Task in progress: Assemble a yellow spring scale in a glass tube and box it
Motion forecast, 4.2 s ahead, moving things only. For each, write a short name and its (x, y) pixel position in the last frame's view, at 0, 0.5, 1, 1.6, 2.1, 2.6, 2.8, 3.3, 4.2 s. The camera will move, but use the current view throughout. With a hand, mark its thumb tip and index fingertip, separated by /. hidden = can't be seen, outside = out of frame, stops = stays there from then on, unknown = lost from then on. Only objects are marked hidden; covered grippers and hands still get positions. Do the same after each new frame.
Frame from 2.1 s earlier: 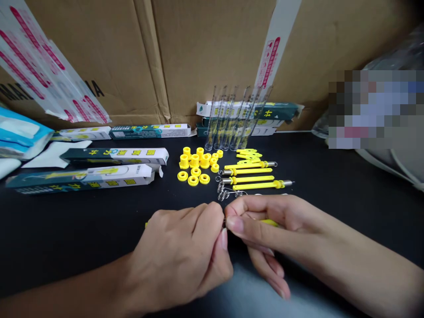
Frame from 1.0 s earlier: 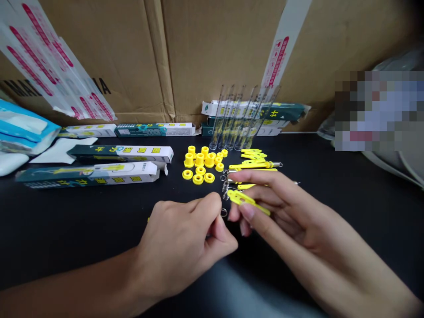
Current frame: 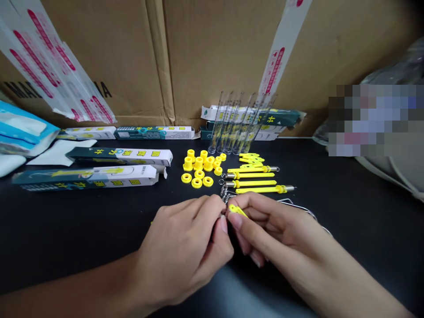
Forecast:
spring scale tube with yellow cap and metal ring: (149, 221) (150, 217) (151, 211) (151, 209) hidden hidden hidden (151, 213) (152, 215)
flat yellow plastic handle: (237, 211) (239, 212) (241, 221) (254, 207) (245, 218) (239, 223) (242, 226) (242, 235) (248, 249)
left hand: (219, 217)/(222, 238) (216, 220)/(218, 237) (213, 226)/(214, 247) (207, 222)/(210, 245) (207, 217)/(211, 241) (211, 219)/(203, 248) (210, 223)/(200, 253) (210, 231)/(209, 261) (210, 237)/(209, 263)
right hand: (225, 215)/(232, 238) (225, 217)/(254, 257) (223, 232)/(253, 266) (240, 215)/(234, 214) (241, 213)/(225, 212) (243, 226)/(241, 222) (290, 218)/(259, 244) (256, 230)/(265, 265) (284, 244)/(250, 249)

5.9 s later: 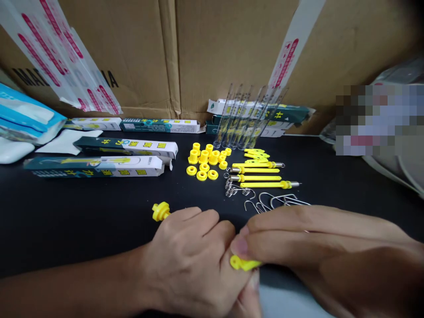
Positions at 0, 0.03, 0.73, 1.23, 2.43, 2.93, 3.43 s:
spring scale tube with yellow cap and metal ring: (161, 212) (160, 210) (156, 208) (155, 207) (159, 205) stops
flat yellow plastic handle: (249, 258) (248, 258) (264, 244) (265, 225) hidden (315, 181) (270, 239)
left hand: (228, 241)/(230, 264) (227, 240)/(229, 260) (221, 231)/(223, 246) (223, 225)/(221, 237) (217, 229)/(216, 253) (215, 228)/(217, 253) (215, 225)/(216, 255)

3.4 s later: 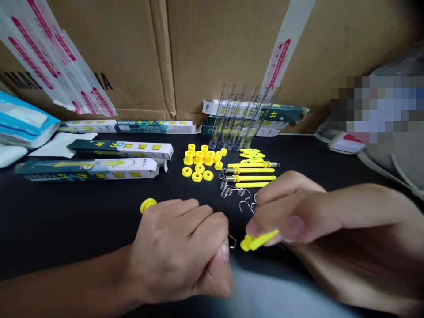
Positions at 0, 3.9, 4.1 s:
flat yellow plastic handle: (258, 240) (253, 255) (257, 250)
left hand: (206, 227)/(209, 258) (204, 248)/(213, 266) (205, 240)/(212, 262)
right hand: (266, 215)/(265, 243) (262, 229)/(257, 247) (264, 222)/(257, 248)

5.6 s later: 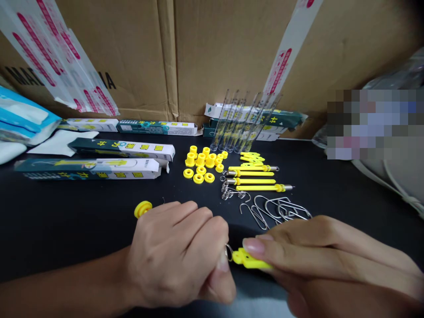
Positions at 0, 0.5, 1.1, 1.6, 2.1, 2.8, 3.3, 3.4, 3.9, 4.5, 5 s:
spring scale tube with yellow cap and metal ring: (143, 209) (147, 213) (145, 209) (145, 211) (145, 211) (148, 211) (149, 211) (148, 210) (152, 209) (150, 209) (148, 211)
flat yellow plastic handle: hidden hidden (252, 245) (249, 246) (250, 254) (249, 256) (237, 249) (238, 250) (245, 254) (247, 247) (241, 240)
left hand: (206, 238)/(213, 266) (232, 243)/(214, 266) (204, 235)/(221, 268) (206, 230)/(220, 253) (207, 234)/(220, 255) (232, 239)/(229, 249) (223, 227)/(227, 251) (223, 226)/(226, 251) (216, 224)/(226, 248) (204, 228)/(224, 251) (223, 226)/(224, 243)

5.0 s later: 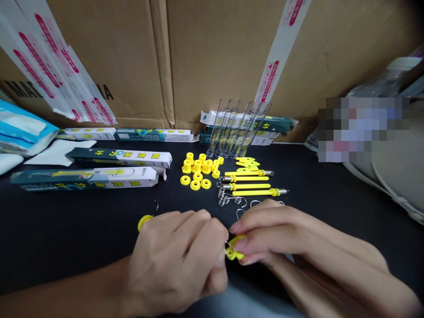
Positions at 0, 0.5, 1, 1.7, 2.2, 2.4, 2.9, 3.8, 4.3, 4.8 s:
spring scale tube with yellow cap and metal ring: (144, 222) (146, 205) (150, 191) (149, 190) (149, 191) (149, 192) (145, 193) (135, 198) (139, 196) (142, 193)
flat yellow plastic handle: (235, 248) (229, 222) (224, 206) (231, 207) (231, 218) (232, 222) (231, 220) (226, 218) (222, 232) (231, 219)
left hand: (217, 235)/(219, 251) (206, 208)/(209, 223) (213, 195)/(213, 203) (206, 197)/(212, 210) (207, 205)/(211, 217) (207, 209)/(211, 219) (204, 208)/(209, 220) (201, 208)/(206, 219) (211, 213)/(210, 226) (199, 203)/(207, 219)
right hand: (248, 247)/(236, 259) (232, 221)/(225, 220) (223, 207)/(221, 207) (228, 209)/(223, 209) (237, 211)/(225, 218) (238, 212)/(224, 224) (238, 210)/(224, 226) (241, 211)/(222, 214) (245, 238)/(222, 229) (246, 209)/(226, 220)

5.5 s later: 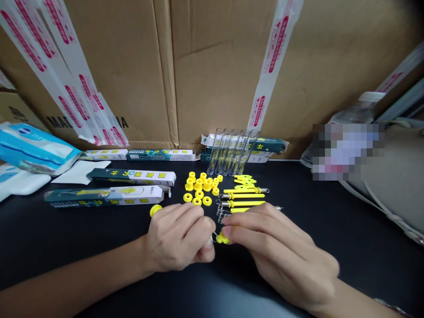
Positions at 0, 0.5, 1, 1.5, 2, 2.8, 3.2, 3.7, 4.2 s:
flat yellow plastic handle: (224, 238) (231, 238) (229, 238) (229, 242) (229, 239) (228, 238) (232, 233) (242, 213) (242, 213)
left hand: (202, 226)/(208, 240) (203, 229)/(206, 240) (205, 231)/(206, 241) (205, 230)/(206, 244) (208, 235)/(204, 245) (206, 241)/(208, 246) (211, 230)/(213, 233) (224, 226)/(215, 223) (221, 224)/(219, 221)
right hand: (243, 231)/(224, 239) (248, 237)/(225, 241) (243, 239)/(225, 242) (221, 257)/(216, 254) (257, 251)/(224, 245) (247, 237)/(226, 237) (239, 229)/(228, 232) (222, 216)/(220, 219) (225, 212)/(226, 227)

